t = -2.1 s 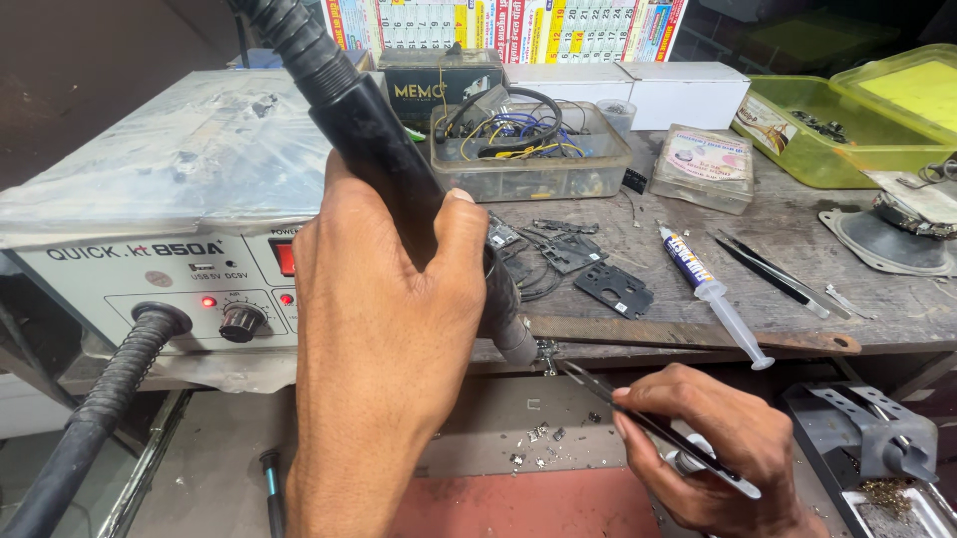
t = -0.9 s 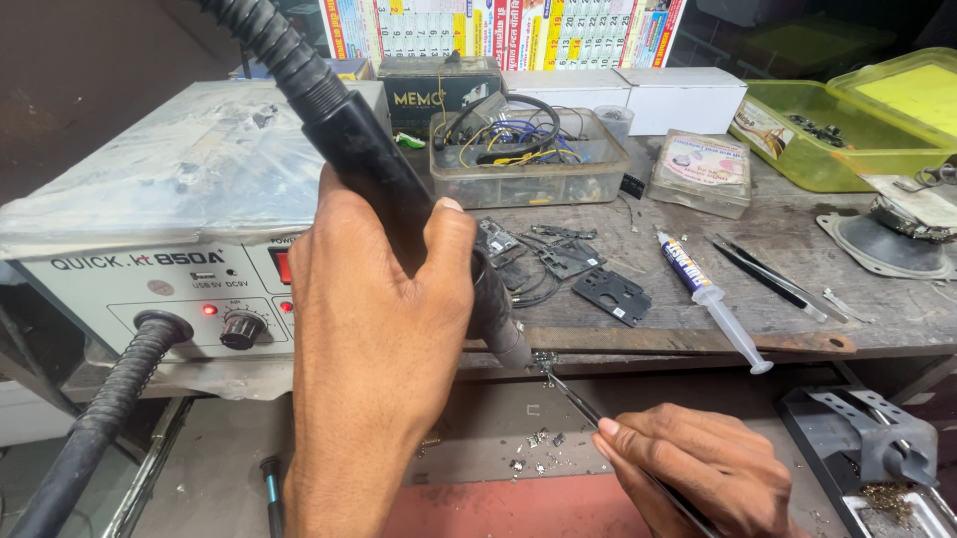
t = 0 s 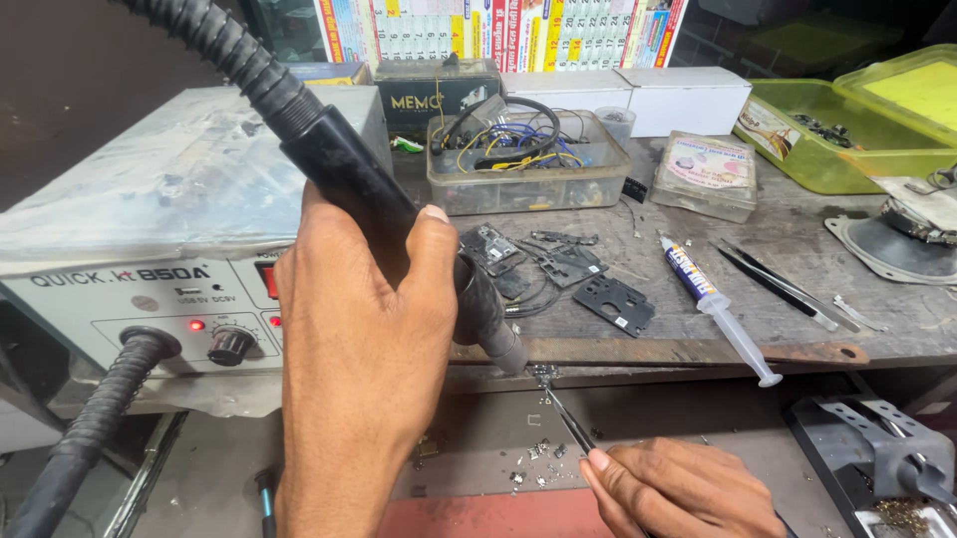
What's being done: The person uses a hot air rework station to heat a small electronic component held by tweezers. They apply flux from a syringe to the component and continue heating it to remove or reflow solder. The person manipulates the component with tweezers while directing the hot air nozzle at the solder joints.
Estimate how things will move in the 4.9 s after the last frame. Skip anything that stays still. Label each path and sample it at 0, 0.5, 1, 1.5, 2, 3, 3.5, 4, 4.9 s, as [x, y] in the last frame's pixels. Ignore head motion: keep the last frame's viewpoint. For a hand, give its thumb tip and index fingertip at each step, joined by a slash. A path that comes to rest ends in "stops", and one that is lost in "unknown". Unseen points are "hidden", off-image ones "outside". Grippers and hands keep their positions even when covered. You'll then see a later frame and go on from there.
black hot air gun handpiece: [383, 209] [390, 210] [397, 213] [404, 217] [399, 214] [417, 219] stops
black metal tweezers: [601, 460] [585, 455] [579, 457] [575, 461] [589, 470] [685, 405] [691, 394] [690, 404] [681, 397]
left hand: [434, 204]/[395, 204] [444, 214]/[402, 211] [450, 216]/[408, 213] [460, 225]/[422, 219] [453, 219]/[414, 212] [461, 220]/[421, 211] stops
right hand: [585, 463]/[602, 460] [574, 470]/[589, 460] [573, 475]/[586, 463] [566, 468]/[583, 470] [576, 466]/[597, 456] [659, 402]/[665, 391] [656, 396]/[669, 374] [657, 403]/[684, 382] [653, 401]/[686, 382]

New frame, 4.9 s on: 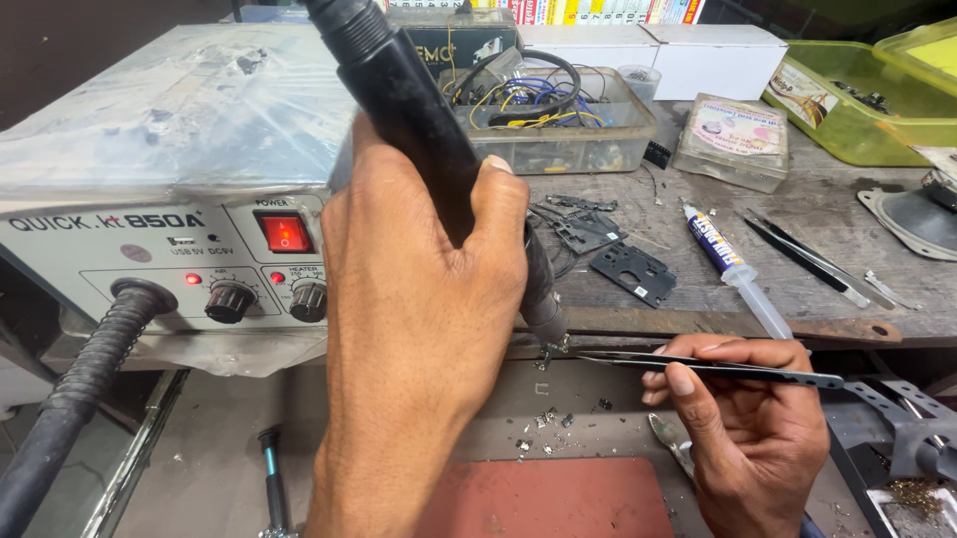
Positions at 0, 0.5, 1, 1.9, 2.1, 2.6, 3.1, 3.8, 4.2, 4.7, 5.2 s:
black metal tweezers: [709, 368] [697, 372] [694, 371] [696, 373] [695, 373] [697, 373] [696, 373] [698, 373] [693, 374] stops
right hand: [678, 371]/[715, 352] [668, 374]/[702, 358] [665, 374]/[695, 359] [667, 373]/[697, 359] [666, 372]/[696, 358] [668, 372]/[697, 358] [669, 373]/[700, 356] [670, 373]/[701, 356] [664, 375]/[693, 362] stops

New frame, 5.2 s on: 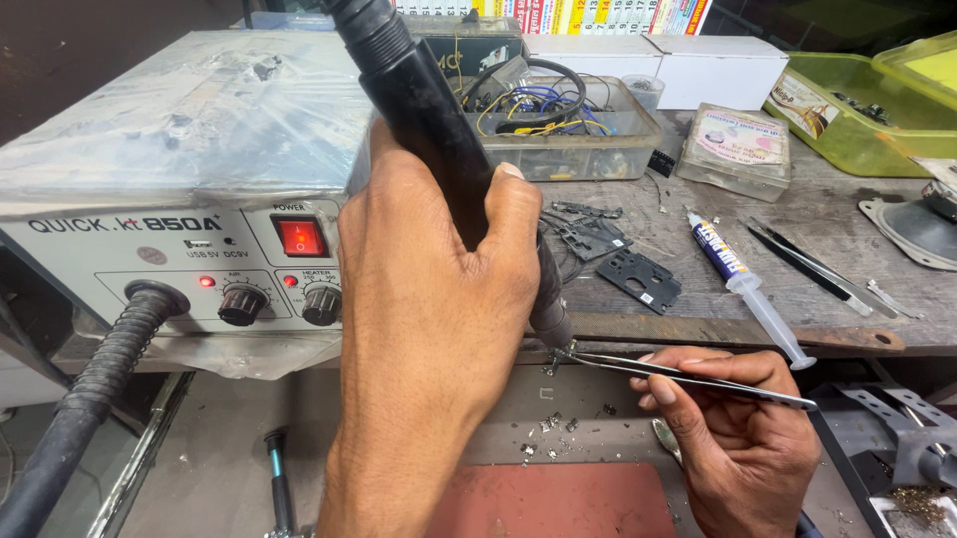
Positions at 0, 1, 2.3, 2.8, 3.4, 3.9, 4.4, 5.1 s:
left hand: [507, 166]/[467, 144] [502, 167]/[463, 145] [502, 165]/[459, 133] [502, 165]/[463, 140] [502, 162]/[459, 140] [499, 165]/[457, 162] stops

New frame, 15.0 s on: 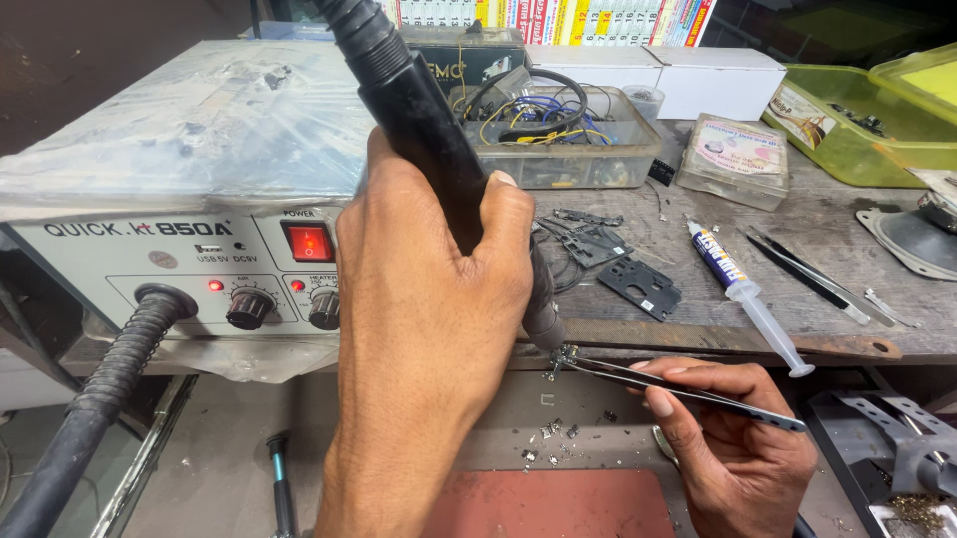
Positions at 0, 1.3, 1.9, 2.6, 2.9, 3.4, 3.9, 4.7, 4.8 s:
right hand: [660, 393]/[675, 378] [660, 394]/[678, 379] [660, 394]/[677, 376] [658, 395]/[674, 378] [656, 395]/[673, 378] [655, 398]/[672, 381] [680, 391]/[702, 375] stops

